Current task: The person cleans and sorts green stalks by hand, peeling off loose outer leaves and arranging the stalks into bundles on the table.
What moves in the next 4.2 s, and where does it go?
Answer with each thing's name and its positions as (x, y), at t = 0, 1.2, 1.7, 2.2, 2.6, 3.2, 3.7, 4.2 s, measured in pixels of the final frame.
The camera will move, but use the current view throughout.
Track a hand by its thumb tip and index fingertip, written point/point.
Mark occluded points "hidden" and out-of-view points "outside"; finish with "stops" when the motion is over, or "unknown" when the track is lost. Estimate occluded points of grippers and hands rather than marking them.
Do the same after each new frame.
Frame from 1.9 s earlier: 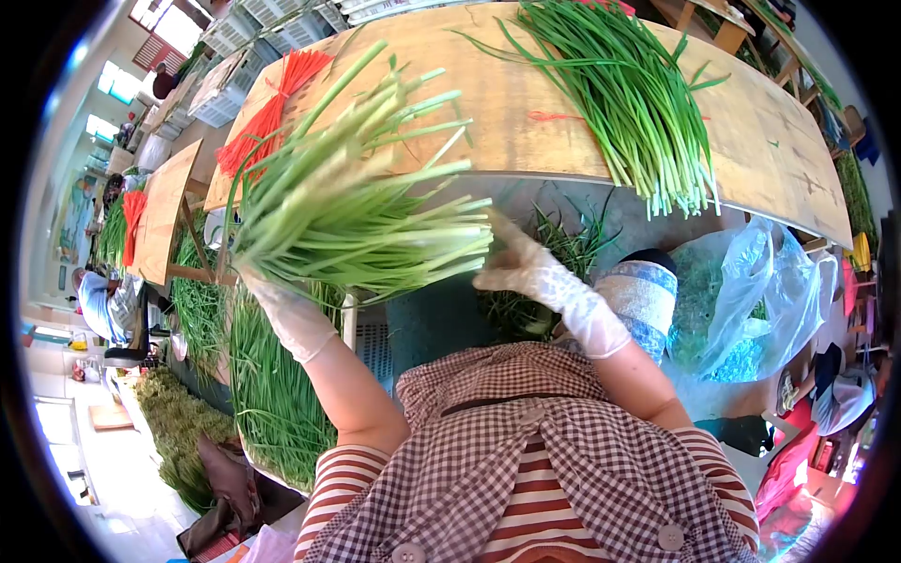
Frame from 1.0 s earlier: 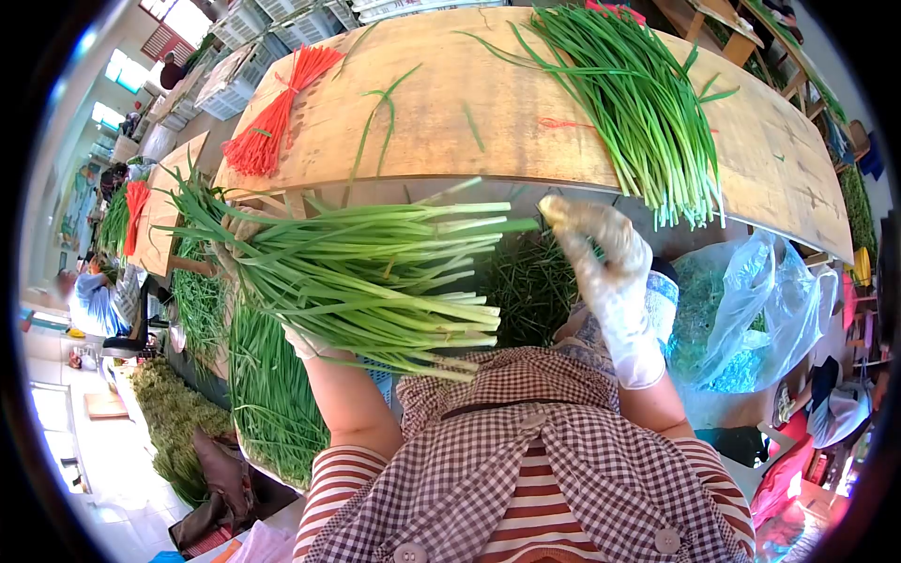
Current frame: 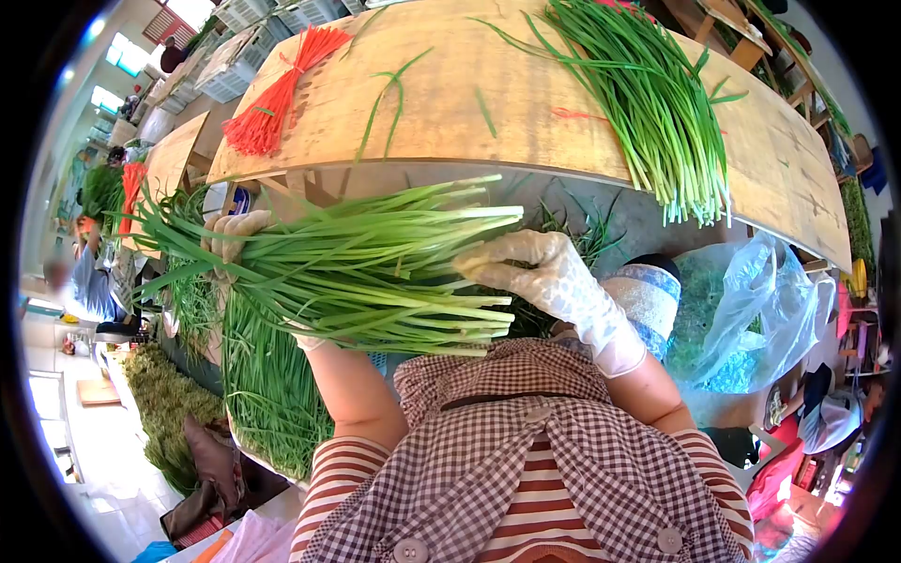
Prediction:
large bunch of green stalks: (345, 267) (344, 247) (350, 243) (348, 244) (347, 244) (339, 241) stops
left hand: (203, 234)/(209, 259) (224, 241)/(233, 235) (230, 234)/(240, 205) (230, 229)/(246, 211) (236, 224)/(250, 212) (220, 244)/(233, 221) (203, 258)/(216, 251) (207, 259)/(217, 254)
right hand: (483, 278)/(470, 258) (483, 280)/(482, 256) (526, 249)/(524, 220) (523, 240)/(515, 226) (480, 265)/(470, 251) (539, 251)/(542, 218) (494, 281)/(482, 272) (465, 291)/(456, 279)

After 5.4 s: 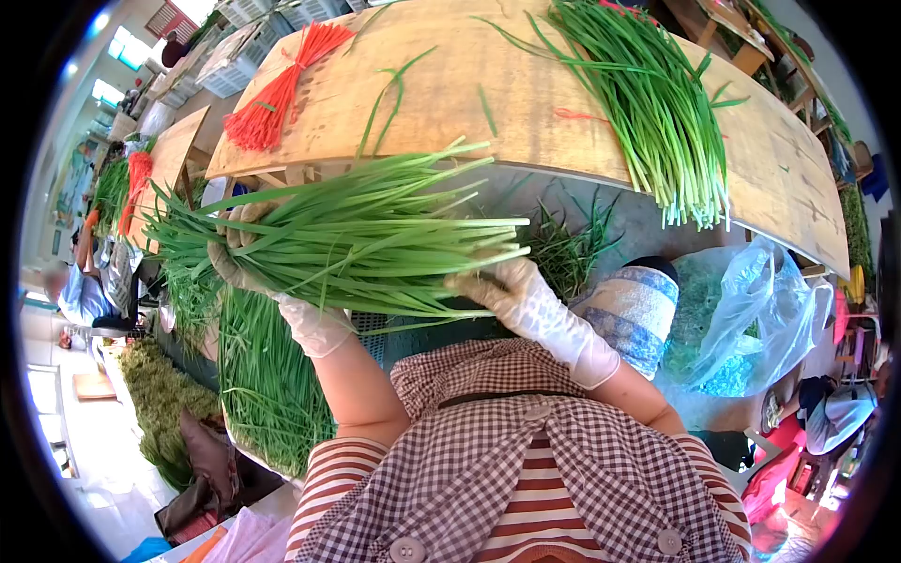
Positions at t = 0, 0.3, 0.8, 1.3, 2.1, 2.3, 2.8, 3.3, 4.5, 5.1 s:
large bunch of green stalks: (338, 239) (340, 238) (321, 244) (336, 241) (333, 236) (330, 231) (329, 225) (328, 262) (365, 270) (370, 267)
left hand: (211, 243)/(221, 237) (218, 237)/(227, 235) (193, 267)/(196, 257) (206, 255)/(216, 253) (198, 246)/(211, 249) (193, 247)/(205, 249) (196, 252)/(207, 249) (204, 268)/(215, 260) (249, 241)/(270, 192) (272, 253)/(296, 208)
right hand: (454, 294)/(446, 276) (447, 319)/(446, 306) (554, 267)/(553, 257) (466, 301)/(456, 288) (493, 322)/(482, 324) (530, 285)/(524, 283) (467, 268)/(448, 279) (558, 255)/(564, 219) (497, 257)/(482, 230) (476, 260)/(474, 231)

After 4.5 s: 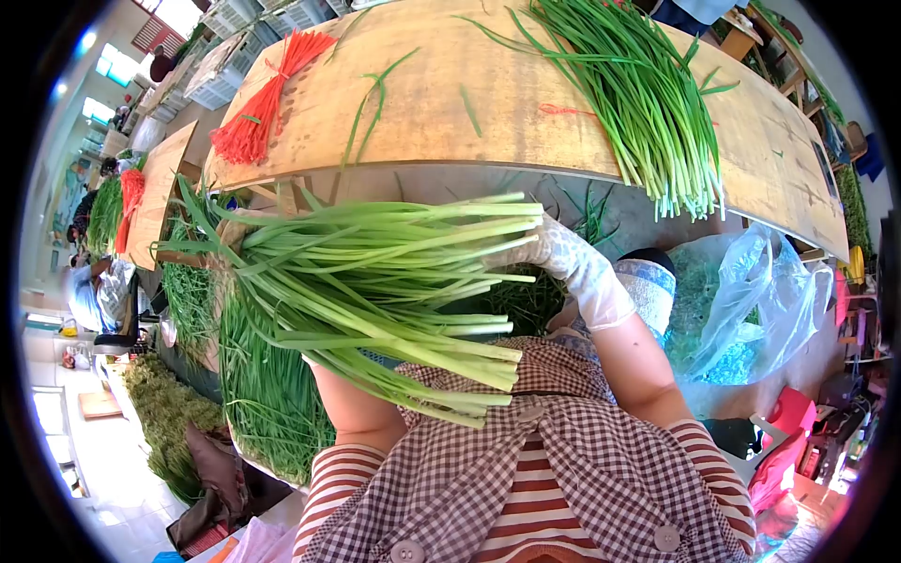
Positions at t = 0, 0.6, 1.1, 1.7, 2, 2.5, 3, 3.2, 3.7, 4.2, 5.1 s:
large bunch of green stalks: (352, 281) (357, 278) (343, 277) (355, 278) (356, 278) (342, 274) (339, 268) (284, 279) (156, 213) (368, 60) (368, 60)
left hand: (238, 257)/(256, 207) (262, 268)/(283, 222) (203, 255)/(214, 204) (211, 242)/(221, 191) (211, 245)/(221, 193) (220, 258)/(234, 206) (262, 271)/(286, 225) (162, 264)/(168, 211) (102, 210)/(106, 159) (258, 137)/(254, 127) (362, 159)/(368, 144)
right hand: (485, 260)/(469, 233) (464, 264)/(461, 234) (568, 239)/(571, 227) (465, 286)/(446, 264) (459, 294)/(442, 267) (542, 242)/(541, 223) (494, 273)/(496, 261) (520, 236)/(527, 226) (363, 232)/(356, 220) (517, 317)/(514, 314) (384, 256)/(377, 249)

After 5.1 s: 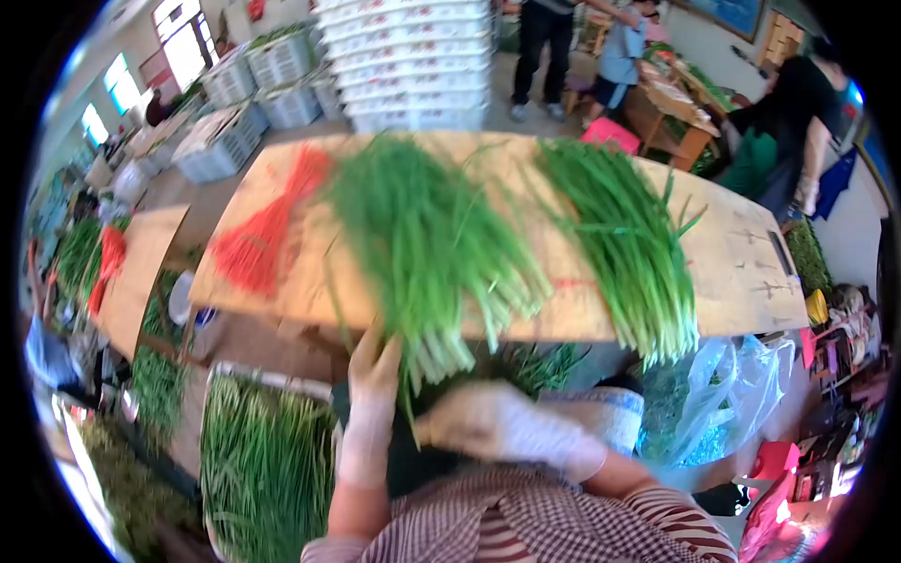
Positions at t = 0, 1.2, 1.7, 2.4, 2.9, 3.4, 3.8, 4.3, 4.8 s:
small bunch of green stalks: hidden (303, 335) (359, 349) (289, 313) (386, 319) (378, 332) (389, 335) (393, 336) (376, 347)
left hand: (400, 334)/(400, 314) (304, 361)/(322, 372) (381, 360)/(404, 374) (322, 344)/(326, 366) (425, 353)/(442, 354) (422, 358)/(438, 362) (426, 356)/(449, 357) (432, 361)/(445, 361) (407, 349)/(414, 355)
right hand: (441, 437)/(431, 429) (484, 332)/(488, 318) (471, 338)/(477, 341) (524, 324)/(529, 307) (502, 347)/(509, 336) (486, 349)/(501, 340) (473, 380)/(462, 379) (462, 386)/(465, 381) (491, 350)/(509, 347)

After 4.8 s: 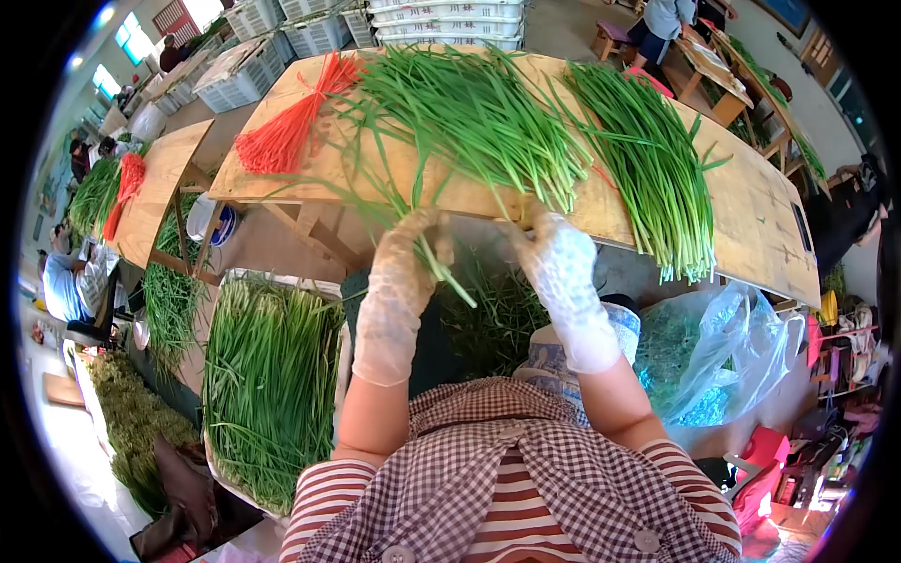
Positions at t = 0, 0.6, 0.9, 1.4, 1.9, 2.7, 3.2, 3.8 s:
small bunch of green stalks: (394, 204) (384, 134) (413, 184) (415, 190) (405, 179) (423, 108) (452, 181) (368, 139)
left hand: (425, 207)/(431, 216) (420, 158)/(429, 181) (447, 201)/(459, 218) (459, 209)/(468, 219) (445, 193)/(460, 195) (463, 150)/(473, 159) (487, 220)/(488, 226) (398, 175)/(409, 173)
right hand: (509, 226)/(527, 228) (535, 190)/(544, 192) (501, 239)/(497, 243) (488, 260)/(498, 252) (520, 231)/(516, 249) (550, 190)/(558, 190) (512, 260)/(511, 258) (513, 201)/(513, 171)

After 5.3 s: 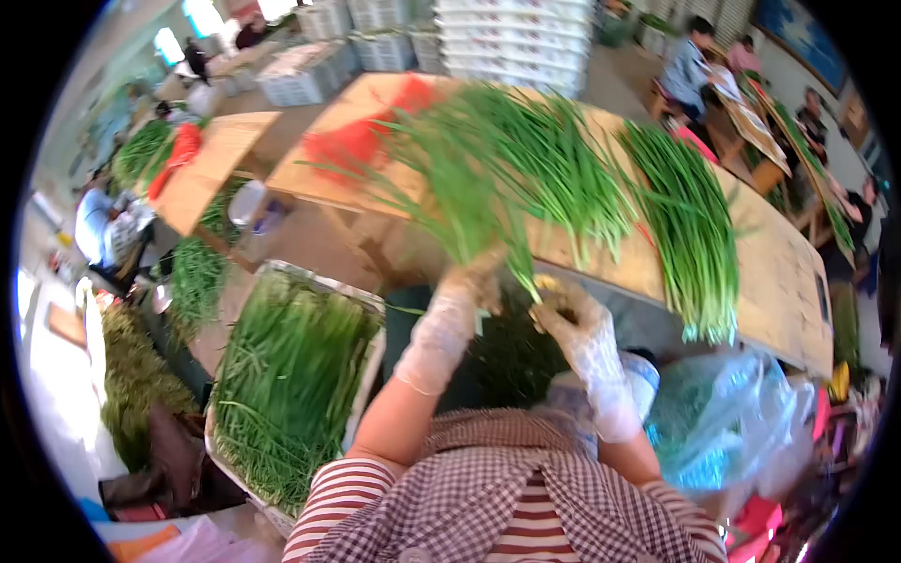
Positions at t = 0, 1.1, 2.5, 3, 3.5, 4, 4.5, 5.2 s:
small bunch of green stalks: (453, 197) (452, 205) (454, 173) (501, 211) (500, 227) (504, 243) (495, 240) (511, 229)
left hand: (499, 250)/(495, 268) (491, 246)/(492, 253) (488, 206)/(478, 182) (541, 255)/(550, 250) (527, 291)/(548, 288) (548, 322)/(562, 311) (533, 318)/(543, 287) (559, 305)/(561, 301)
right hand: (538, 317)/(541, 286) (543, 389)/(551, 382) (540, 393)/(544, 379) (575, 344)/(607, 297) (564, 285)/(569, 262) (593, 314)/(588, 304) (716, 288)/(702, 278) (583, 187)/(554, 188)

